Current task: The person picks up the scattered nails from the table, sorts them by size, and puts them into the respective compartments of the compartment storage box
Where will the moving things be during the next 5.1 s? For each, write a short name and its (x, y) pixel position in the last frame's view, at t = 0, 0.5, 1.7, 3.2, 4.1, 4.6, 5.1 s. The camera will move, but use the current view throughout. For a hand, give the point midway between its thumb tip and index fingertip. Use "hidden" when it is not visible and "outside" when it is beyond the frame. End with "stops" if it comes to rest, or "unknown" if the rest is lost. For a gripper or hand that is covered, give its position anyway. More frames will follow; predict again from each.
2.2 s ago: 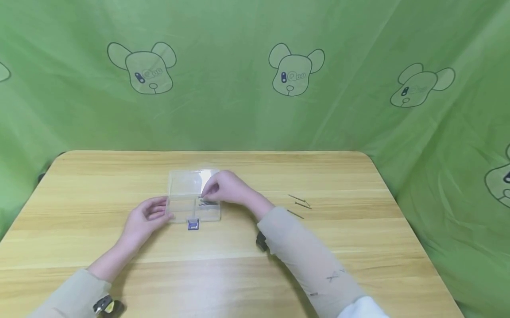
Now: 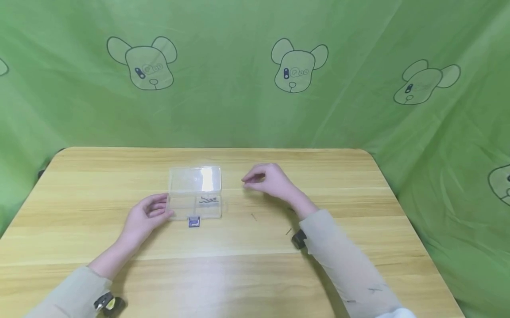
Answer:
long dark nail: (298, 195) (298, 195) (298, 195) (291, 192) (262, 186) (238, 185) (222, 188)
right hand: (257, 183) (284, 184) (311, 194) (304, 192) (274, 187) (252, 185) (236, 188)

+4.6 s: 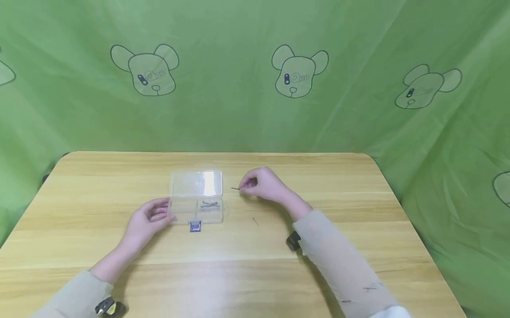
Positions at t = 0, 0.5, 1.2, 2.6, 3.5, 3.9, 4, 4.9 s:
long dark nail: (239, 189) (223, 192) (211, 200) hidden hidden hidden hidden hidden
right hand: (253, 189) (237, 192) (226, 199) (235, 195) (281, 189) (297, 193) (300, 194) (314, 205)

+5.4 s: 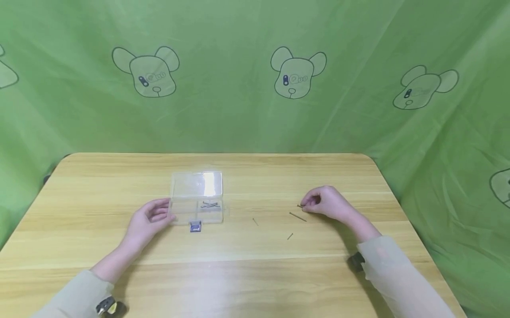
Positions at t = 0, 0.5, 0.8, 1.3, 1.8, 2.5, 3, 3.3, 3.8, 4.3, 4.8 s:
long dark nail: (304, 208) (304, 208) (301, 204) (278, 196) (254, 192) (222, 195) (209, 200) (208, 203) (207, 204) hidden hidden
right hand: (314, 207) (314, 206) (312, 203) (289, 197) (265, 193) (234, 196) (223, 200) (221, 202) (220, 203) (222, 201) (243, 194)

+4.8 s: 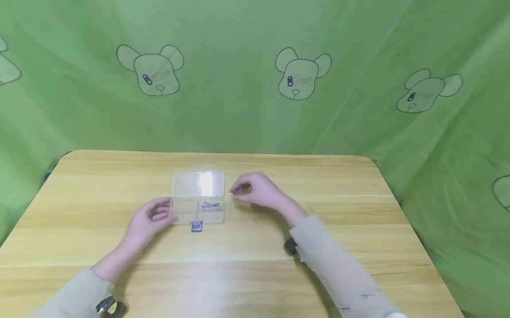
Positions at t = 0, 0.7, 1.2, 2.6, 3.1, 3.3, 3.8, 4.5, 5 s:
long dark nail: hidden hidden hidden (298, 218) (289, 213) (283, 210) (263, 202) (240, 200) (223, 198)
right hand: (245, 195) (281, 196) (295, 201) (309, 216) (300, 213) (293, 210) (274, 204) (251, 201) (236, 199)

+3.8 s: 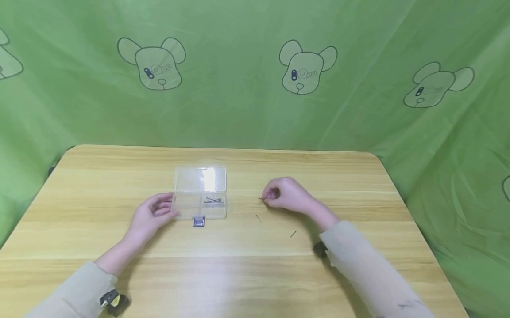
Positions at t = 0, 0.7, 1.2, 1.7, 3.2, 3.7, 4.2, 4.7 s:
long dark nail: (265, 199) (242, 196) (226, 195) (216, 196) hidden hidden hidden hidden
right hand: (277, 200) (254, 197) (239, 195) (228, 196) (236, 192) (259, 194) (269, 206) (271, 215)

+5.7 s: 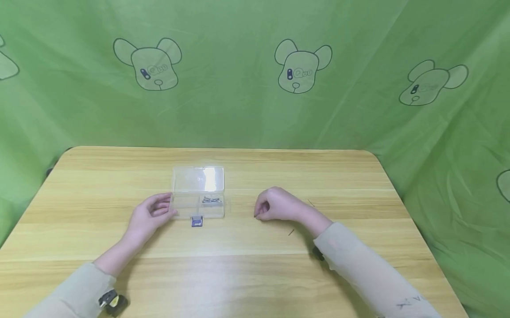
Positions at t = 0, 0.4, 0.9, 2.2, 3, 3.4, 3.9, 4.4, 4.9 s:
short thin nail: (257, 218) (258, 220) (250, 215) (211, 210) hidden hidden hidden hidden hidden
right hand: (270, 216) (272, 216) (263, 210) (223, 207) (233, 203) (252, 200) (277, 207) (294, 221) (302, 227)

